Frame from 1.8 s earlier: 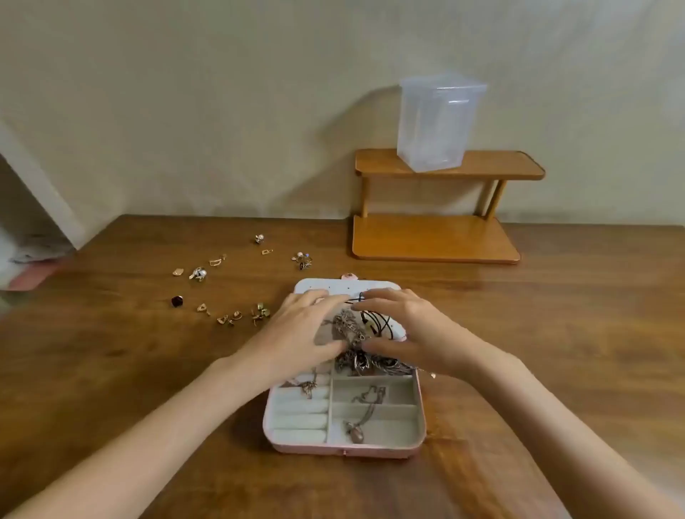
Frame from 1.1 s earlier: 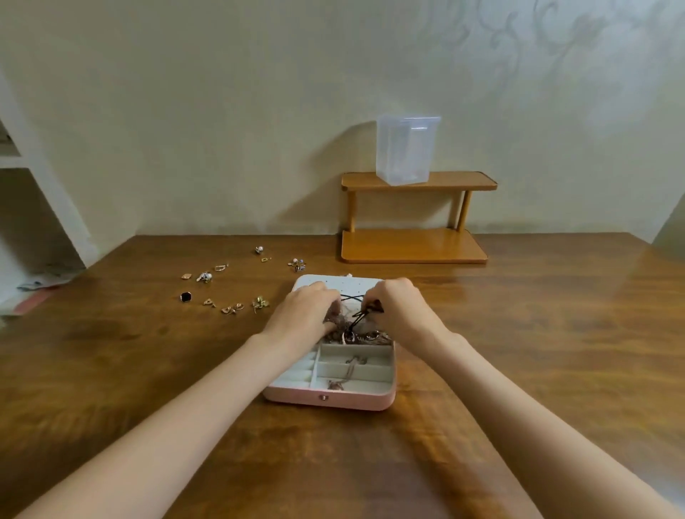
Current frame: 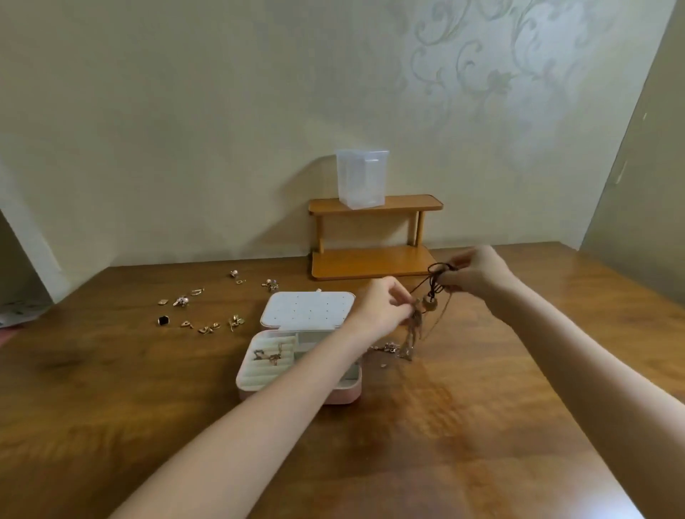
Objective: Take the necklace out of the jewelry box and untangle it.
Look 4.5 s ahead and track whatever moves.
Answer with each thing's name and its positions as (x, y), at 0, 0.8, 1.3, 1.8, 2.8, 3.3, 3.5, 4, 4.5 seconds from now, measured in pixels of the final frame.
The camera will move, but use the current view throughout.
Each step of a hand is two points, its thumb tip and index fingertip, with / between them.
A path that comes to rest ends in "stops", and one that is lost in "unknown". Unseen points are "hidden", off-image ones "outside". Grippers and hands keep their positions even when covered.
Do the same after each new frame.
silver feather pendant necklace with black stone: (346, 343) (359, 344) (384, 360) stops
black cord necklace: (433, 285) (415, 313) stops
chunky silver chain: (413, 326) (404, 371) stops
thin necklace with small pendant: (316, 376) (316, 376) (316, 376) (316, 378) (381, 264) (390, 304) stops
thin rose gold chain: (268, 355) (268, 355) (268, 355) (273, 355) (292, 286) (385, 241) (384, 264) (356, 343) (356, 343)
pink jewelry box: (300, 353) (300, 353) (300, 353) (300, 353) (300, 353) (300, 353) (300, 353) (300, 353) (294, 334)
grey compartment divider: (327, 345) (327, 345) (327, 345) (327, 345) (327, 345) (327, 345) (327, 345) (319, 339) (310, 325)
left hand: (412, 304)/(411, 301) (366, 339)/(361, 320) (349, 314)/(359, 310) (291, 368)/(304, 338) (292, 273)/(300, 276) (381, 239)/(386, 240) (382, 260)/(387, 262) (308, 335)/(317, 327) (301, 319)/(309, 310)
right hand: (439, 279)/(436, 275) (368, 332)/(365, 334) (367, 302)/(358, 303) (318, 358)/(306, 360) (384, 215)/(383, 214) (397, 266)/(388, 271) (388, 287)/(378, 294) (329, 332)/(331, 330) (329, 315)/(320, 312)

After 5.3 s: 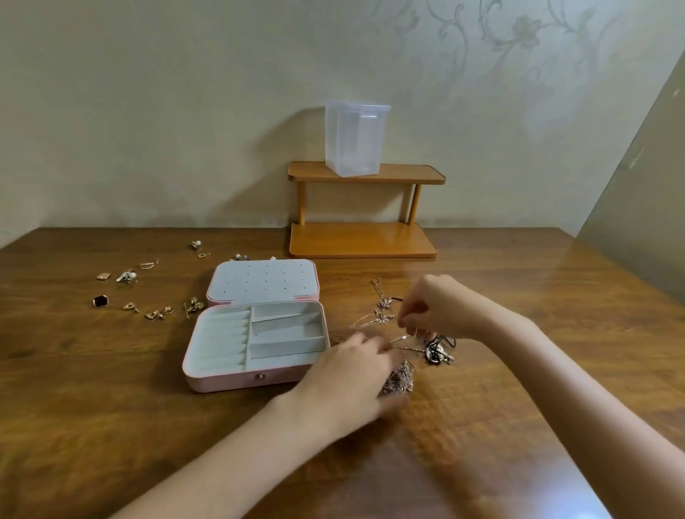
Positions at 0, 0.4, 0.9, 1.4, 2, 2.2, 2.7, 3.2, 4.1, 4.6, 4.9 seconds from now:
silver feather pendant necklace with black stone: (394, 380) (377, 380) (360, 388) (347, 256) (290, 129) (309, 137) (300, 289) (250, 422) (278, 419) (233, 429) (219, 433)
black cord necklace: (437, 346) (437, 346) (437, 346) (437, 346) (410, 309) (379, 304) (371, 359) (364, 393) (388, 317) (414, 316) (417, 336)
chunky silver chain: (405, 378) (399, 391) (426, 395) (434, 395) stops
left hand: (417, 385)/(406, 343) (389, 385)/(385, 337) (378, 408)/(385, 337) (351, 252)/(360, 225) (266, 121)/(282, 113) (295, 134)/(299, 121) (279, 289)/(307, 276) (247, 419)/(279, 403) (355, 342)/(358, 358) (330, 300)/(350, 323) (357, 277)/(380, 304)
right hand: (403, 319)/(401, 326) (391, 378)/(395, 371) (401, 381)/(400, 372) (354, 342)/(347, 340) (403, 99)/(389, 110) (371, 81)/(356, 93) (320, 212)/(315, 230) (308, 366)/(299, 364) (387, 269)/(382, 282) (418, 274)/(418, 283) (408, 294)/(401, 287)

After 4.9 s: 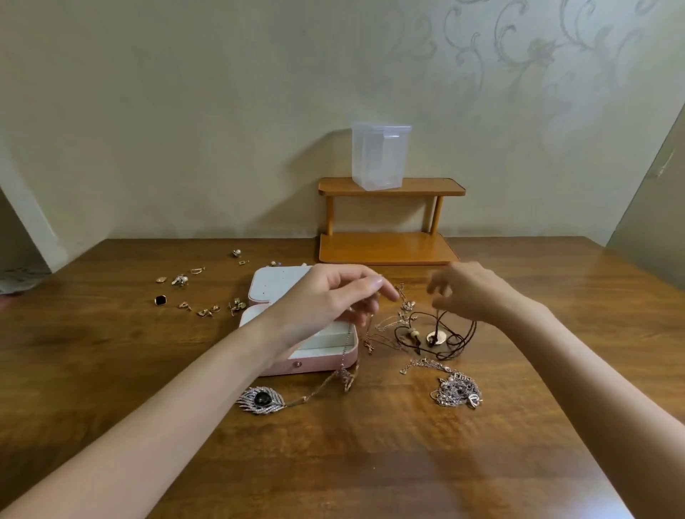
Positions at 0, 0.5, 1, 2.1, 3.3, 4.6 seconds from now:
silver feather pendant necklace with black stone: (270, 399) (304, 402) (356, 394) (322, 274) (341, 294) (333, 265)
left hand: (382, 276)/(401, 299) (361, 346)/(371, 348) (349, 385)/(352, 383) (333, 228)/(334, 219) (340, 258)/(336, 241) (334, 224)/(323, 211)
right hand: (428, 297)/(422, 290) (406, 370)/(409, 384) (349, 385)/(345, 389) (337, 221)/(334, 222) (339, 248)/(337, 246) (336, 216)/(341, 216)

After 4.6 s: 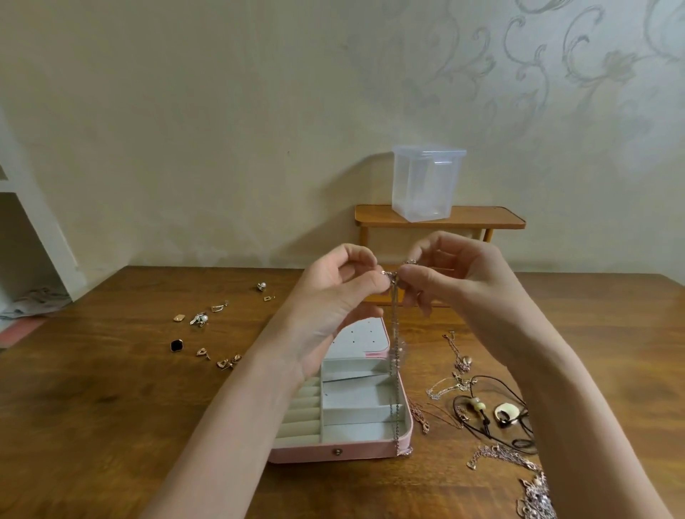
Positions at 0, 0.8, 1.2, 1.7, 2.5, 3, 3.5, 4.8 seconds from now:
silver feather pendant necklace with black stone: (396, 337) (390, 346) (341, 332) (364, 343) (367, 349) (399, 369) (385, 366) (388, 369)
left hand: (392, 278)/(381, 263) (370, 264)/(368, 265) (353, 266)/(348, 263) (372, 274)/(364, 256) (384, 289)/(376, 266) (399, 312)/(393, 293) (385, 293)/(379, 285) (406, 305)/(406, 294)
right hand: (399, 272)/(405, 271) (376, 290)/(379, 290) (374, 289)/(376, 282) (369, 296)/(375, 288) (382, 287)/(376, 289) (390, 317)/(389, 322) (384, 311)/(379, 302) (391, 303)/(397, 304)

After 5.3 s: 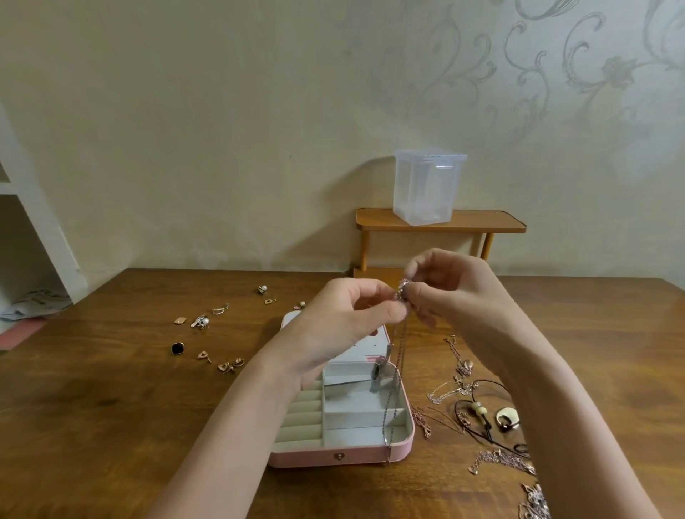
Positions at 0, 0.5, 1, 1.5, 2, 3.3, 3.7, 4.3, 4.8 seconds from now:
silver feather pendant necklace with black stone: (390, 353) (382, 358) (364, 364) (381, 365) (383, 365) (398, 365) stops
left hand: (417, 308)/(417, 310) (393, 281)/(393, 289) (383, 267)/(386, 280) (402, 287)/(400, 285) (404, 285)/(403, 284) (406, 286)/(395, 280) (416, 302)/(415, 297) (400, 286)/(394, 297) (400, 298)/(392, 283)
right hand: (400, 292)/(401, 287) (400, 286)/(402, 297) (413, 280)/(409, 277) (413, 267)/(414, 269) (413, 271)/(416, 260) (420, 293)/(416, 298) (409, 281)/(412, 298) (407, 289)/(411, 308) (404, 292)/(411, 295)

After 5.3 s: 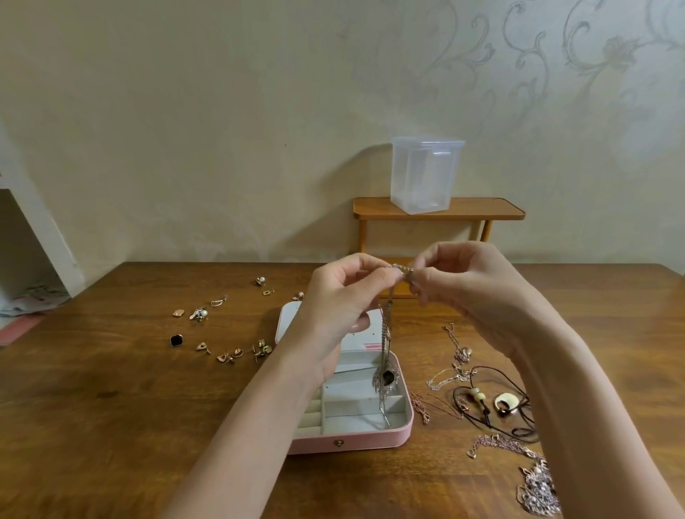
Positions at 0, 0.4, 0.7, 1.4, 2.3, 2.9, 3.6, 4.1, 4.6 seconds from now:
silver feather pendant necklace with black stone: (386, 353) (387, 353) (382, 345) (372, 349) (395, 348) (384, 354) (372, 347) (367, 342) (381, 347)
left hand: (400, 273)/(398, 277) (413, 291)/(405, 294) (402, 273)/(400, 277) (390, 266)/(385, 285) (385, 266)/(381, 272) (395, 264)/(397, 290) (383, 258)/(381, 277) (386, 267)/(376, 260) (388, 271)/(372, 248)
right hand: (403, 278)/(408, 282) (409, 272)/(409, 284) (401, 278)/(413, 264) (383, 283)/(382, 278) (394, 268)/(400, 271) (386, 286)/(394, 291) (408, 264)/(411, 263) (398, 265)/(394, 265) (386, 284)/(387, 276)

